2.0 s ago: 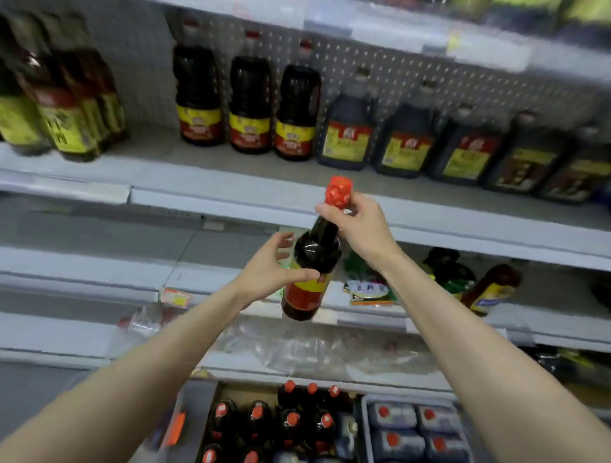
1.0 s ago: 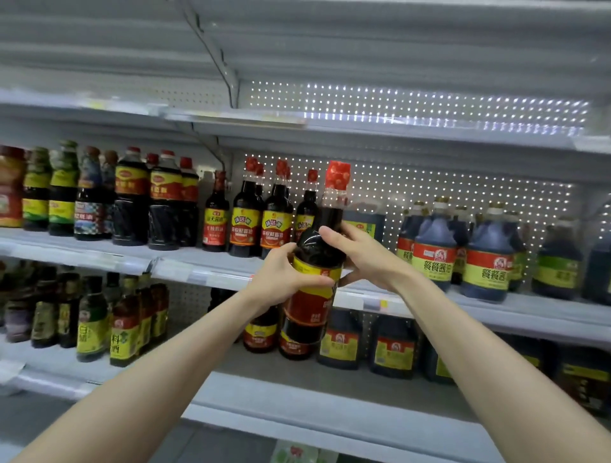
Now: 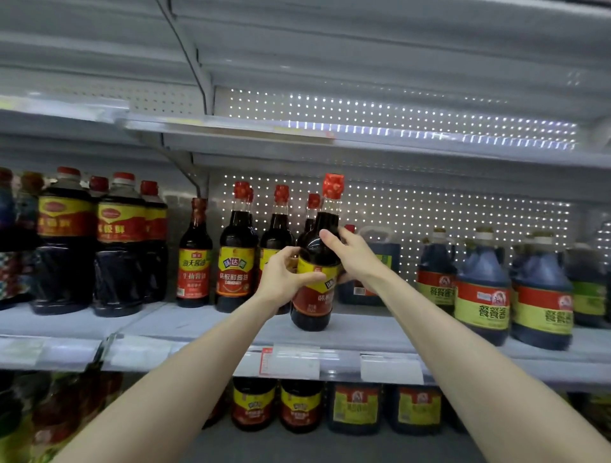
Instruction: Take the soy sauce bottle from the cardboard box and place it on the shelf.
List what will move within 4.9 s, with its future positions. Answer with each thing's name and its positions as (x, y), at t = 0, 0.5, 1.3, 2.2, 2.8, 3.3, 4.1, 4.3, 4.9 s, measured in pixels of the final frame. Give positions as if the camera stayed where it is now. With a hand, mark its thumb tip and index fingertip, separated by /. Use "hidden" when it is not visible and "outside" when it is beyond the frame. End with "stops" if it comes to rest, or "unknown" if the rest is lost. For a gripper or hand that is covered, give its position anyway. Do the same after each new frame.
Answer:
left hand: (326, 274)/(306, 248) (316, 265)/(309, 251) (315, 266)/(309, 254) (302, 264)/(305, 264) (299, 265)/(302, 267) (303, 265)/(303, 268) (300, 263)/(299, 268) (302, 263)/(300, 267) (298, 253)/(298, 259)
right hand: (319, 225)/(320, 225) (327, 234)/(324, 236) (338, 255)/(325, 263) (329, 259)/(318, 264) (329, 259)/(319, 265) (331, 261)/(322, 268) (329, 261)/(319, 269) (329, 261)/(318, 269) (332, 257)/(325, 253)

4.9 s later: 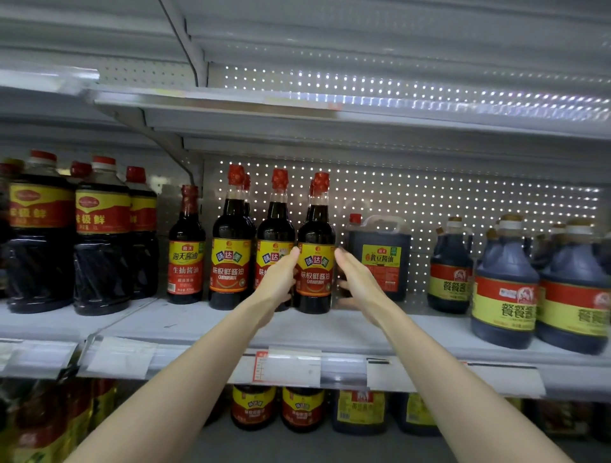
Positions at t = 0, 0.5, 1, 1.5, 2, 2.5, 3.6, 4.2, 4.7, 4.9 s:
red-capped soy sauce bottle: hidden hidden hidden outside outside outside outside outside (482, 461) (317, 397)
left hand: (298, 246)/(299, 252) (325, 298)/(320, 284) outside outside outside outside outside outside outside/(415, 410) (353, 447)/(307, 373)
right hand: (336, 249)/(329, 245) (374, 286)/(371, 278) outside outside outside outside outside (568, 451)/(566, 454) (472, 279)/(464, 288) (314, 281)/(317, 255)

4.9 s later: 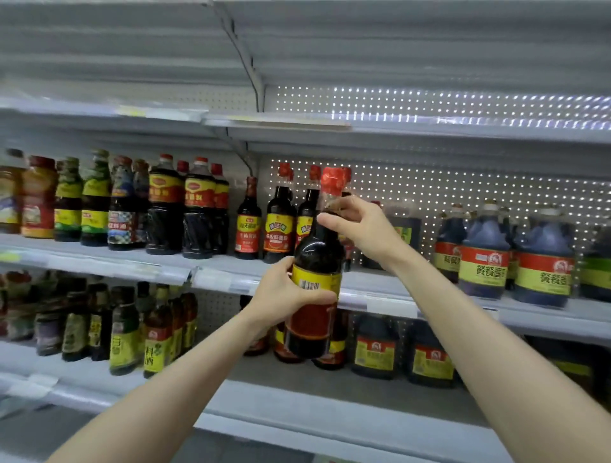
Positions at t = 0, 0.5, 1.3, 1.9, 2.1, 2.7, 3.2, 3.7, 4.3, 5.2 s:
red-capped soy sauce bottle: (317, 267) (234, 222) (254, 209) (262, 214) stops
left hand: (334, 297)/(316, 270) (244, 247)/(241, 226) (264, 225)/(261, 210) (266, 223)/(263, 214) (261, 227)/(260, 213) (256, 228)/(254, 217) (251, 224)/(253, 218) (253, 230)/(256, 218) stops
right hand: (317, 213)/(322, 205) (221, 195)/(247, 192) (250, 186)/(258, 181) (266, 188)/(283, 191) (271, 204)/(278, 207) (277, 221)/(270, 225) (276, 223)/(271, 226) (277, 216)/(272, 222) (274, 213)/(267, 222) (275, 219)/(274, 220)

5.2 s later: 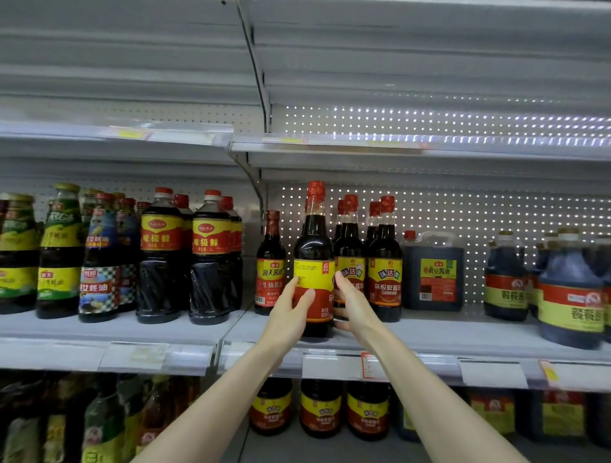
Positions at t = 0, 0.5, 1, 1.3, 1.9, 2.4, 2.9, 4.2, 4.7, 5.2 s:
left hand: (311, 285)/(297, 270) (318, 288)/(299, 269) (309, 285)/(298, 269) (311, 291)/(295, 270) (313, 295)/(301, 272) (310, 298)/(301, 281) stops
right hand: (335, 271)/(325, 270) (333, 274)/(328, 268) (327, 283)/(327, 272) (325, 281)/(320, 274) (325, 282)/(321, 275) (323, 284)/(323, 280) (323, 286)/(321, 279) stops

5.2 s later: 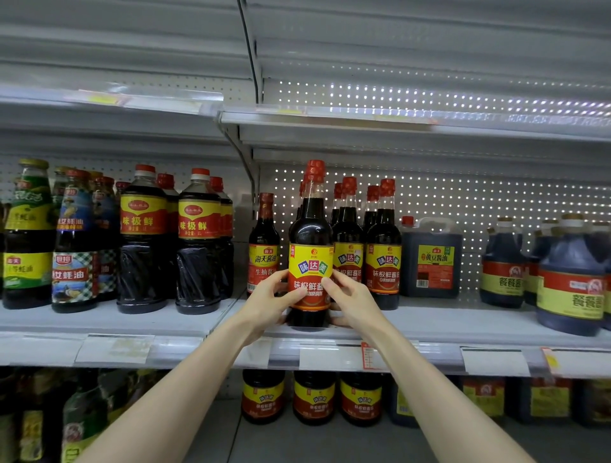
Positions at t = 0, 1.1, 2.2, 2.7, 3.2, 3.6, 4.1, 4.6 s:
left hand: (305, 286)/(298, 269) (303, 285)/(292, 268) outside outside outside outside outside outside
right hand: (321, 277)/(324, 263) (325, 276)/(331, 261) outside outside outside outside outside outside

